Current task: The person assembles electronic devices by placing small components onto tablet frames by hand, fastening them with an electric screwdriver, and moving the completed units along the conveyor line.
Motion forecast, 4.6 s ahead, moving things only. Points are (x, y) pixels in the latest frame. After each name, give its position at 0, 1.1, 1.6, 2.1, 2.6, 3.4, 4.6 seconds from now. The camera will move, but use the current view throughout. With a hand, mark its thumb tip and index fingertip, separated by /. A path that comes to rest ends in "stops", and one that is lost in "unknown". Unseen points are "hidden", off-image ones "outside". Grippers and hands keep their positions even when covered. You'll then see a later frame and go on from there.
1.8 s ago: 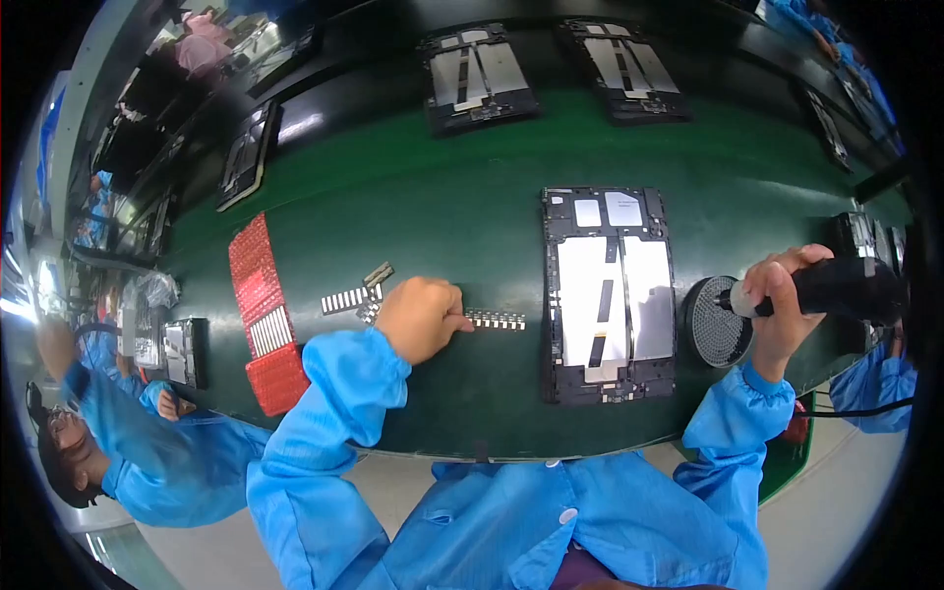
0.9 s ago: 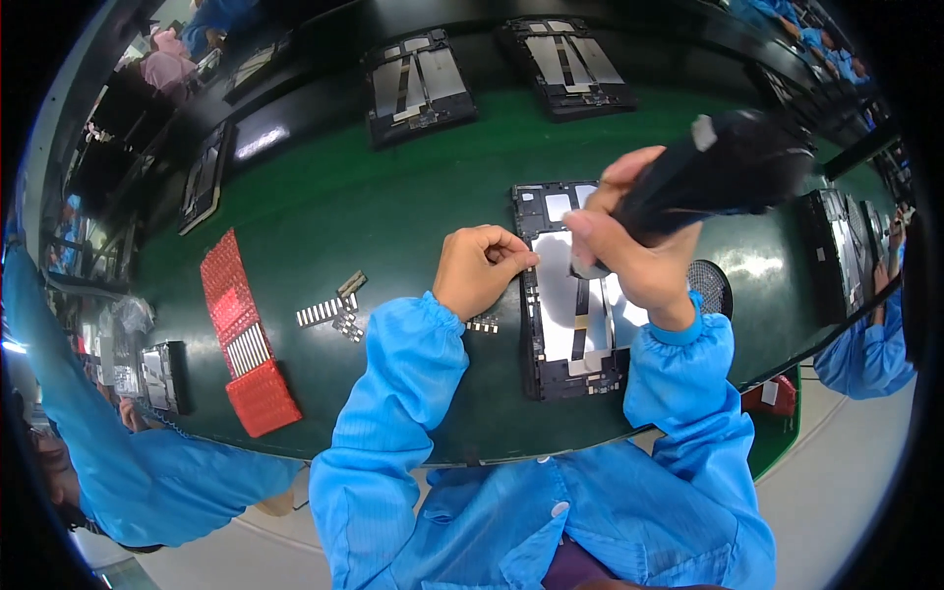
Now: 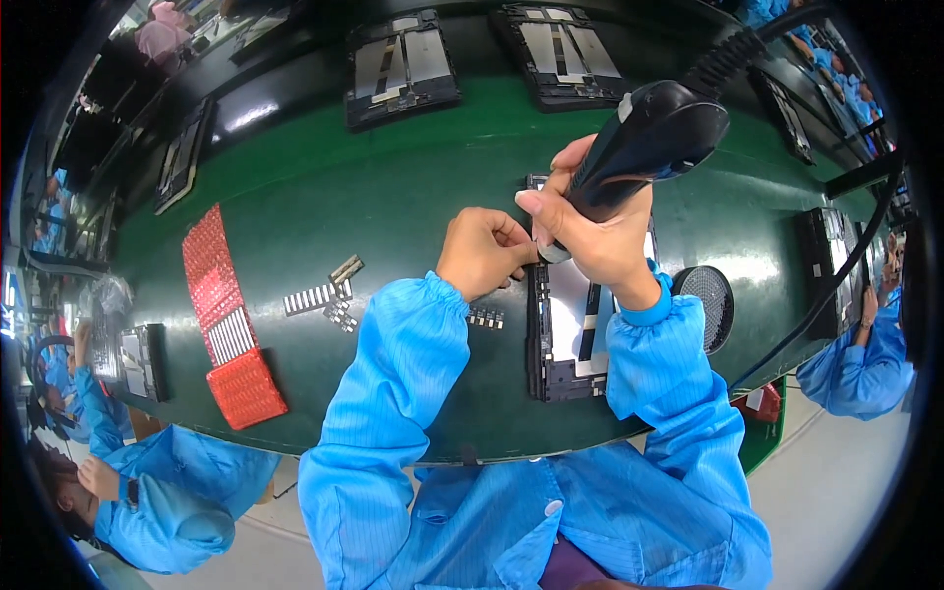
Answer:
black electric screwdriver: (627, 155) (810, 264) (786, 237) (781, 237) (752, 200) (649, 166) (761, 220)
black tablet frame with silver panels: (583, 295) (583, 295) (588, 301) (598, 300) (598, 309) (586, 318) (603, 316)
left hand: (534, 250)/(524, 252) (531, 251)/(515, 160) (501, 264)/(513, 197) (508, 262)/(513, 195) (540, 248)/(532, 204) (540, 245)/(538, 203) (534, 246)/(529, 208)
right hand: (525, 199)/(553, 157) (763, 244)/(784, 233) (734, 225)/(751, 215) (729, 225)/(746, 215) (644, 216)/(672, 177) (538, 211)/(567, 166) (628, 222)/(673, 168)

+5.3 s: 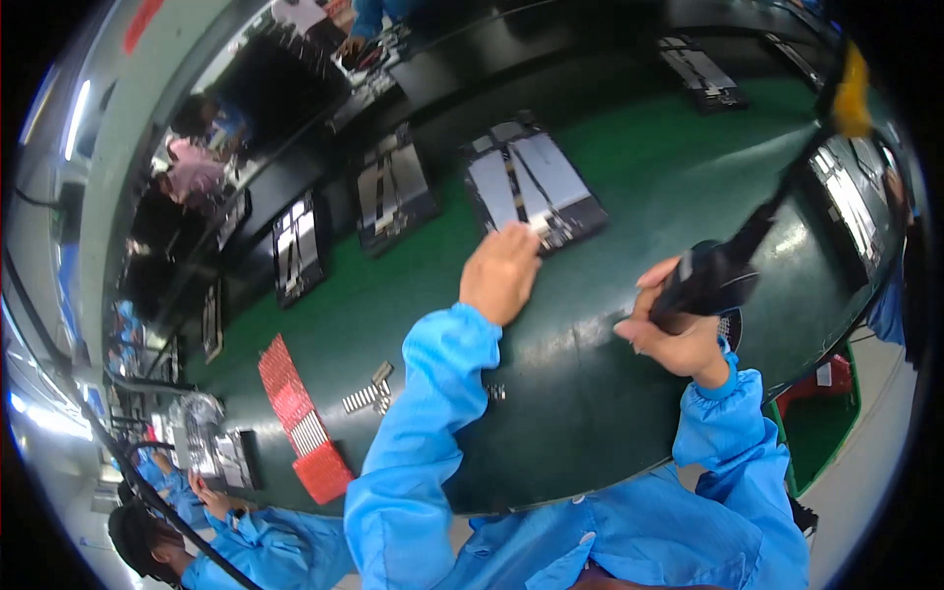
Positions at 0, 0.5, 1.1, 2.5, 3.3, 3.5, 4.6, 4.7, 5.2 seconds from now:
black electric screwdriver: (699, 285) (606, 296) (611, 294) (762, 221) (791, 248) (775, 253) (764, 270) (763, 269) (730, 274)
black tablet frame with silver panels: (531, 184) (271, 304) stops
black tablet frame with silver panels: (394, 192) (379, 183) (359, 227) (582, 342) (575, 323) (564, 332) stops
left hand: (534, 263)/(536, 236) (378, 255)/(378, 208) (292, 278)/(288, 261) (507, 367)/(521, 328) (613, 425)/(619, 402) (470, 398)/(465, 382) (478, 404)/(470, 396) (488, 383)/(484, 373) (515, 320)/(512, 313)
right hand: (623, 327)/(646, 274) (589, 333)/(598, 298) (589, 327)/(609, 294) (698, 241)/(716, 220) (741, 247)/(761, 210) (720, 261)/(741, 221) (705, 280)/(728, 229) (697, 284)/(722, 231) (641, 298)/(677, 237)

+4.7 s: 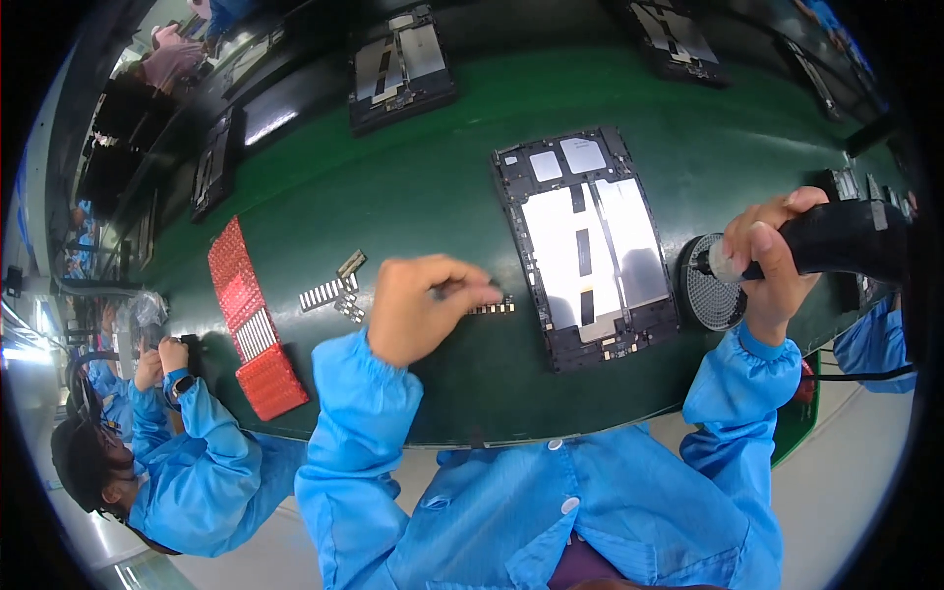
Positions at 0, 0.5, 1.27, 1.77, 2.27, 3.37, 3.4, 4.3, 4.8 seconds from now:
black electric screwdriver: (826, 240) (816, 227) (600, 96) (593, 99) (589, 121) (814, 205) (813, 205) (818, 203) (621, 127)
black tablet frame with silver panels: (586, 248) (586, 248) (569, 262) (572, 265) (576, 271) (617, 275) (617, 275) (608, 276) (591, 292)
left hand: (483, 291)/(480, 278) (523, 223)/(520, 216) (525, 226)/(501, 148) (525, 227)/(503, 149) (524, 218)/(502, 142) (525, 264)/(511, 175) (525, 264)/(511, 175) (533, 240)/(519, 181) (538, 230)/(524, 175)
right hand: (762, 231)/(792, 189) (720, 221)/(766, 172) (487, 167)/(506, 115) (488, 168)/(507, 127) (480, 185)/(497, 145) (747, 188)/(769, 176) (747, 187)/(768, 176) (740, 188)/(773, 161) (508, 203)/(534, 151)

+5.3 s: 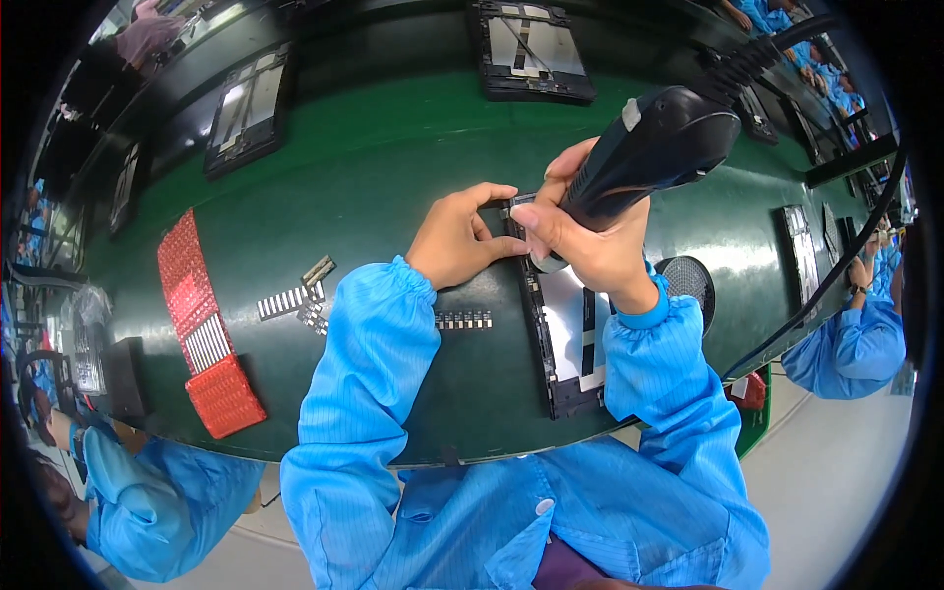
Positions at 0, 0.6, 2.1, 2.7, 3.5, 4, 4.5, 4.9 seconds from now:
black electric screwdriver: (637, 159) (632, 182) (767, 397) (710, 296) (715, 274) (709, 238) (676, 236) (749, 251)
black tablet frame with silver panels: (572, 307) (573, 316) (586, 298) (331, 101) (300, 88) stops
strip of small metal clips: (463, 320) (463, 320) (463, 320) (463, 320) (474, 316) (410, 315) (380, 316) (372, 317)
left hand: (521, 247)/(512, 193) (506, 244)/(511, 194) (559, 390)/(523, 369) (251, 155)/(246, 159) (488, 352)/(492, 290) (436, 355)/(419, 301) (388, 337)/(369, 292) (373, 325)/(368, 289)
right hand: (519, 213)/(553, 165) (507, 236)/(542, 190) (728, 445)/(706, 428) (658, 392)/(637, 276) (648, 342)/(647, 266) (631, 270)/(644, 214) (602, 247)/(625, 205) (699, 242)/(737, 208)

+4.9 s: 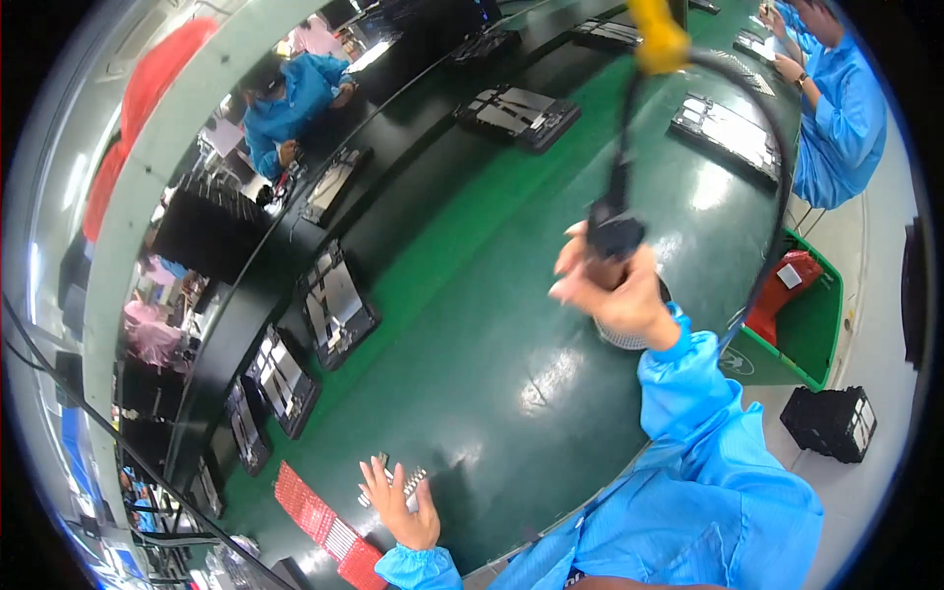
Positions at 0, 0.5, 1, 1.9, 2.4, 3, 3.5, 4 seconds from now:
black electric screwdriver: (611, 248) (573, 204) (571, 194) (649, 200) (636, 210) (634, 215) (643, 237) (632, 257)
black tablet frame with silver panels: (519, 115) (519, 115) (513, 122) (534, 376) (532, 379) stops
left hand: (420, 484)/(401, 466) (526, 228)/(510, 199) (499, 178)/(490, 140) (590, 483)/(566, 429) (613, 443)/(595, 396) (603, 464)/(585, 416) (591, 452)/(576, 416) (401, 500)/(391, 488)
right hand: (560, 292)/(567, 234) (588, 226)/(588, 169) (587, 222)/(598, 156) (594, 258)/(606, 213) (583, 259)/(597, 220) (582, 265)/(594, 226) (584, 264)/(593, 209) (582, 283)/(585, 228)

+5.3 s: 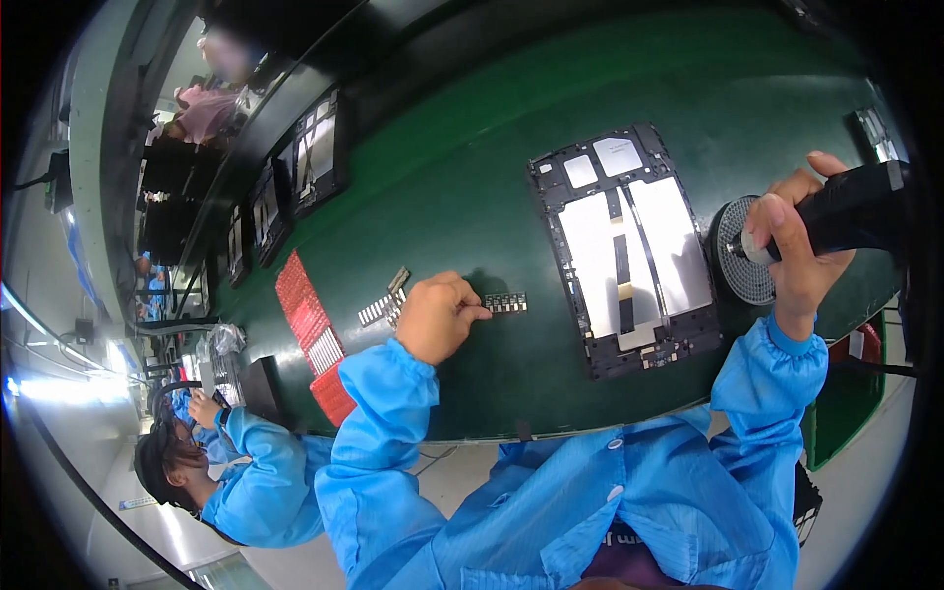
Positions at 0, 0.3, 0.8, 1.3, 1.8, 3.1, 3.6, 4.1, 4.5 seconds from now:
black electric screwdriver: (841, 211) (851, 204) (822, 205) (693, 136) (587, 120) (860, 186) (820, 147) (809, 146) (821, 132)
black tablet frame with silver panels: (627, 251) (627, 251) (627, 251) (619, 256) (622, 266) (633, 259) (636, 263) (636, 262) (642, 275)
left hand: (479, 310)/(470, 304) (475, 312)/(466, 304) (563, 235)/(558, 227) (571, 235)/(550, 201) (569, 233)/(543, 159) (560, 246)/(530, 172) (545, 231)/(525, 176) (542, 233)/(526, 179) (564, 229)/(550, 201)
right hand: (769, 198)/(804, 139) (755, 197)/(793, 142) (705, 213)/(746, 144) (554, 204)/(577, 122) (501, 195)/(512, 134) (782, 172)/(812, 147) (741, 153)/(768, 131) (735, 153)/(761, 128) (706, 141)/(736, 95)

